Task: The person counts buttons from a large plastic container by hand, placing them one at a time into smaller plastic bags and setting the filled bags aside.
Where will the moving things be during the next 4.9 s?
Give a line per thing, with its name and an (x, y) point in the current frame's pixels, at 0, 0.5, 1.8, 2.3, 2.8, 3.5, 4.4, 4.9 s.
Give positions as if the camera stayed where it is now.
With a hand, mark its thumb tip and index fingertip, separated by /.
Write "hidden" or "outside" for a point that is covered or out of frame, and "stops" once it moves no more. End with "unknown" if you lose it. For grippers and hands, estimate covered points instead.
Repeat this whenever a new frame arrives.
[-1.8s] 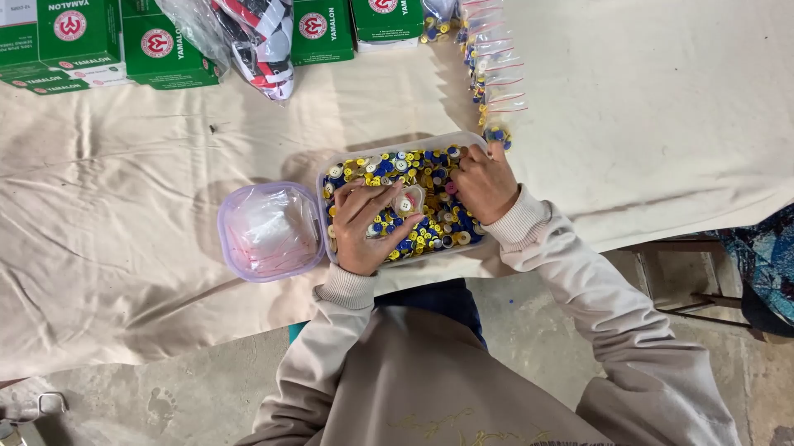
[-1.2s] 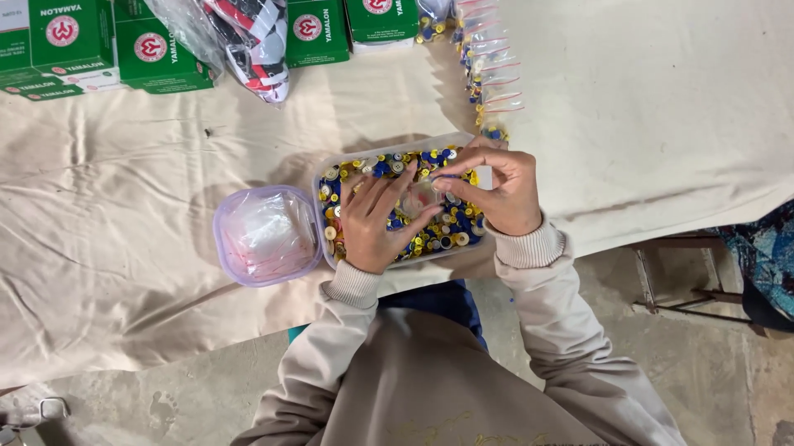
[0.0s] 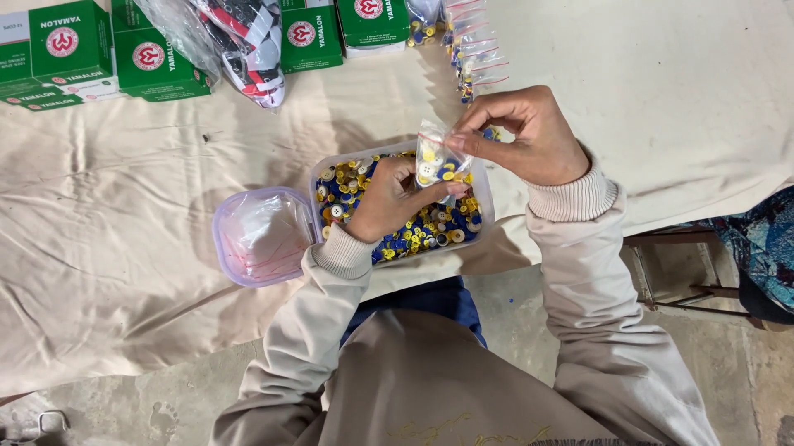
small clear zip bag: (440, 161) (419, 174) (417, 203) (414, 200) (410, 199) (412, 203) (412, 199) (408, 193)
left hand: (461, 189)/(463, 186) (451, 173)/(426, 122) (441, 207)/(411, 186) (437, 201)/(407, 179) (433, 200)/(404, 171) (437, 202)/(410, 179) (440, 201)/(412, 176) (444, 160)/(403, 91)
right hand: (450, 142)/(453, 144) (435, 177)/(424, 173) (436, 199)/(435, 195) (448, 178)/(443, 173) (439, 189)/(449, 192) (440, 195)/(438, 189) (433, 167)/(430, 161) (419, 232)/(410, 189)

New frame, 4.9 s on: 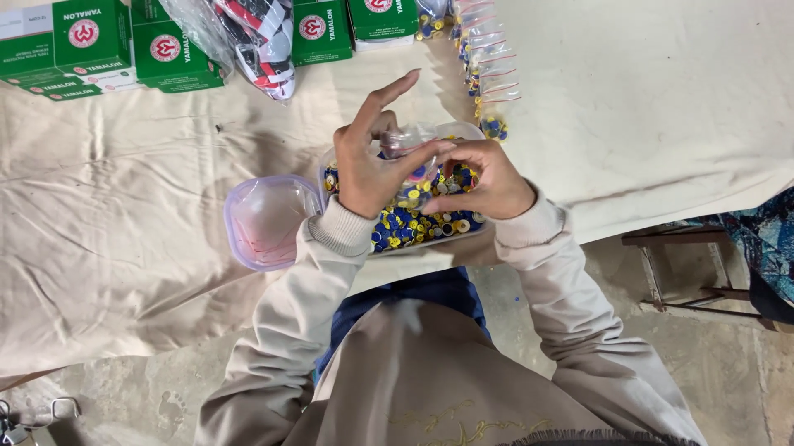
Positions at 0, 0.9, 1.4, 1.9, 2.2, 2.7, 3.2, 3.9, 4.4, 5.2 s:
small clear zip bag: (414, 173) (426, 134) (451, 22) (439, 22) stops
small clear zip bag: hidden hidden hidden hidden hidden hidden (337, 173) (401, 203) (405, 199) (414, 213)
left hand: (451, 141)/(412, 72) (444, 165)/(442, 144) (316, 184)/(310, 164) (254, 230)/(241, 214) (274, 214)/(249, 193) (251, 185)/(249, 180) (306, 189)/(308, 192) (427, 220)/(414, 214) (403, 212)/(401, 224) (367, 214)/(360, 193)
right hand: (425, 214)/(417, 172) (426, 148)/(421, 119) (457, 21)/(460, 20) (452, 7)/(447, 10) outside outside (406, 137)/(395, 134) (418, 223)/(430, 228) (424, 206)/(414, 212) (451, 217)/(451, 213)

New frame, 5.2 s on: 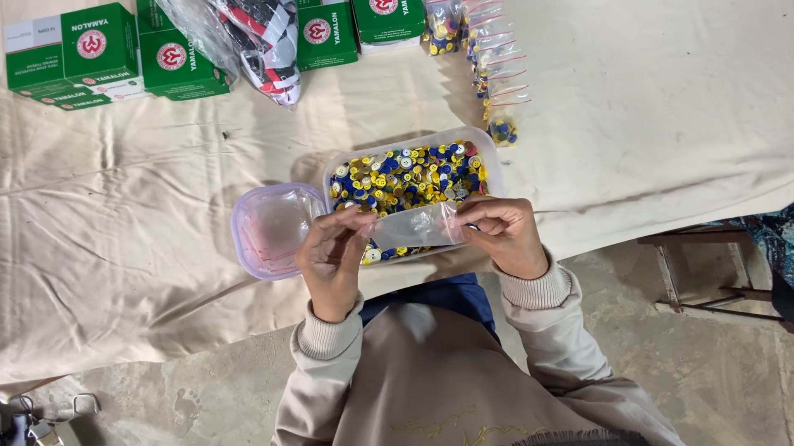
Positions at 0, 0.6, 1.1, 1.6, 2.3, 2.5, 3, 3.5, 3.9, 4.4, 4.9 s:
small clear zip bag: (416, 227) (426, 222) (396, 209) (407, 214) stops
yellow button: hidden hidden hidden hidden hidden hidden hidden (441, 195) (419, 210) (414, 215) hidden
left hand: (367, 228)/(360, 208) (440, 219)/(437, 198) (411, 212)/(385, 183) (428, 225)/(400, 196) (429, 227)/(405, 204) stops
right hand: (454, 229)/(453, 226) (428, 226)/(433, 214) (450, 200)/(445, 190) (440, 215)/(439, 213) (428, 214)/(420, 205) (426, 215)/(419, 200) (449, 220)/(452, 213) (442, 200)/(439, 189) (421, 211)/(420, 201) (416, 217)/(417, 210) (447, 181)/(440, 169)

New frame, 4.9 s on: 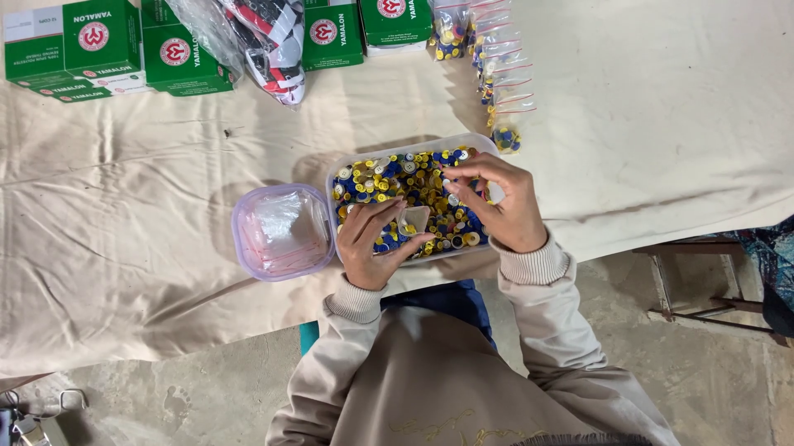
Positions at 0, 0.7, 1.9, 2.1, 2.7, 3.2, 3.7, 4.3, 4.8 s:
white button: hidden hidden (433, 213) (424, 216) (417, 216) (409, 228) (409, 227) (408, 228) hidden
right hand: (450, 184)/(444, 172) (454, 194)/(456, 193) (431, 219)/(429, 208) (425, 225)/(421, 210) (424, 224)/(416, 213) (443, 179)/(436, 169) (438, 189)/(436, 184) (431, 217)/(426, 209) (430, 225)/(415, 199)

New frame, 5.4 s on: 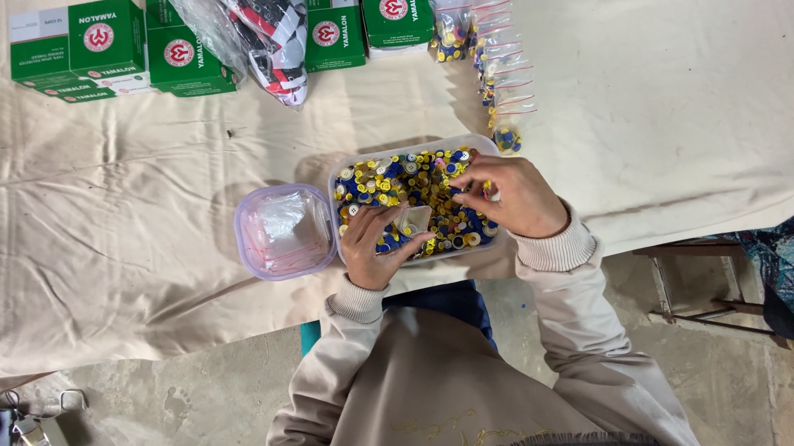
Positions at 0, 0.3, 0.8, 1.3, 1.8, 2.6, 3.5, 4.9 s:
blue button: hidden hidden hidden (449, 207) (430, 214) (412, 232) (411, 232) hidden
right hand: (457, 196)/(454, 189) (487, 217)/(489, 215) (472, 223)/(478, 221) (450, 210)/(446, 199) (432, 213)/(426, 205) (449, 210)/(450, 201) (454, 212)/(446, 205) (481, 225)/(467, 212)

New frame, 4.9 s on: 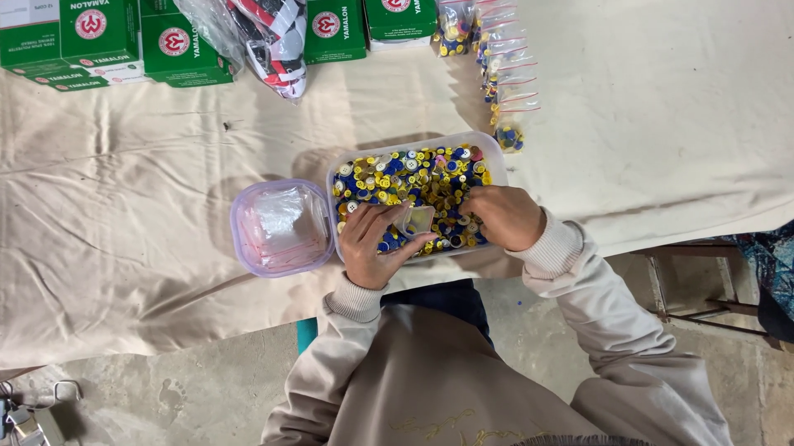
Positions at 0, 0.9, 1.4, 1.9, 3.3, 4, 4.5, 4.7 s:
cream button: hidden (451, 204) (427, 216) hidden hidden hidden hidden hidden
blue button: hidden hidden hidden hidden (446, 213) (416, 217) (410, 230) (411, 229)
right hand: (480, 223)/(466, 210) (454, 211)/(451, 205) (434, 219)/(428, 216) (447, 196)/(439, 183) (444, 220)/(439, 207) (419, 219)/(416, 205) (441, 216)/(451, 210) (437, 217)/(441, 211)

